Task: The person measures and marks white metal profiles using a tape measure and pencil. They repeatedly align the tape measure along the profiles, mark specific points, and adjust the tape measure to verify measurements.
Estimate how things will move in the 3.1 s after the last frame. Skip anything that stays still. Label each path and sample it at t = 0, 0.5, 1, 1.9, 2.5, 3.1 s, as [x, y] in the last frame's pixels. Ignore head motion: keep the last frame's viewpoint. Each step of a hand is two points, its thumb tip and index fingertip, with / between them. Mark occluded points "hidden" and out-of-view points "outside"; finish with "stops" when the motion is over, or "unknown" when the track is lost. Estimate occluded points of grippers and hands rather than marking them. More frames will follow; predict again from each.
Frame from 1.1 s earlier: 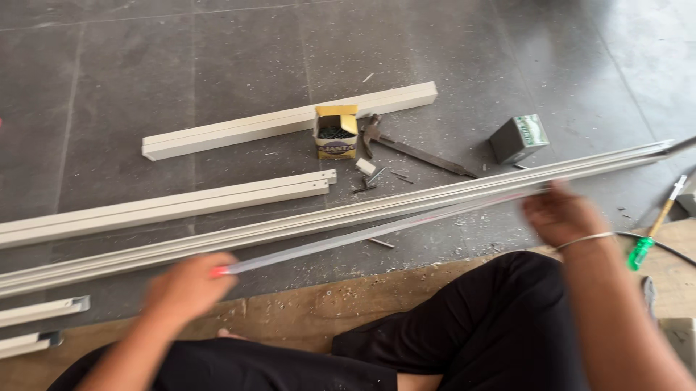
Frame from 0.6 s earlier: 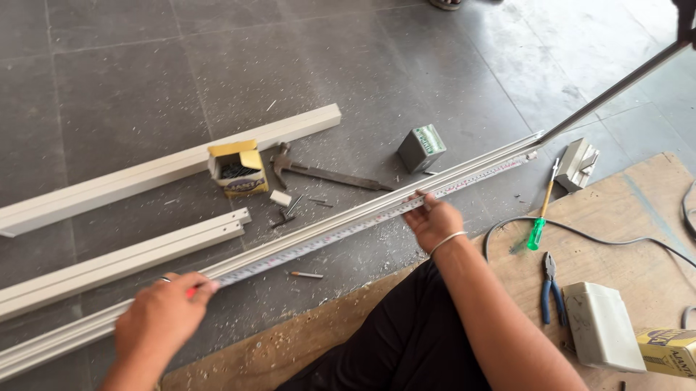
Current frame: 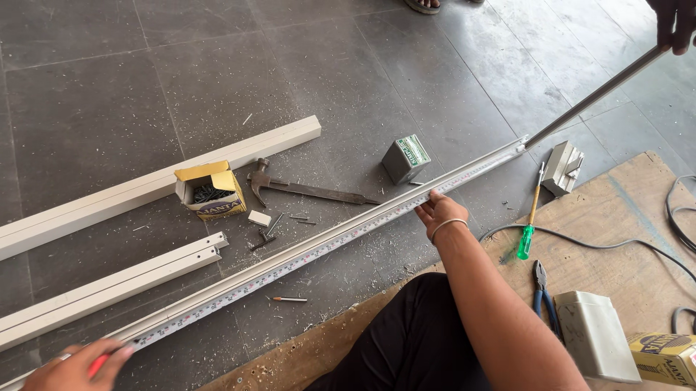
red tape measure with white blade: [304, 257] [299, 258] [301, 254] [304, 253] [304, 273] [289, 286]
left hand: [144, 344]/[132, 338] [136, 337]/[126, 334] [120, 348]/[110, 341] [101, 353]/[92, 351] [92, 387]/[85, 382] [134, 376]/[125, 368]
right hand: [434, 191]/[428, 192] [432, 187]/[428, 190] [432, 185]/[427, 187] [432, 189]/[428, 192] [426, 205]/[422, 206] [377, 240]/[370, 244]

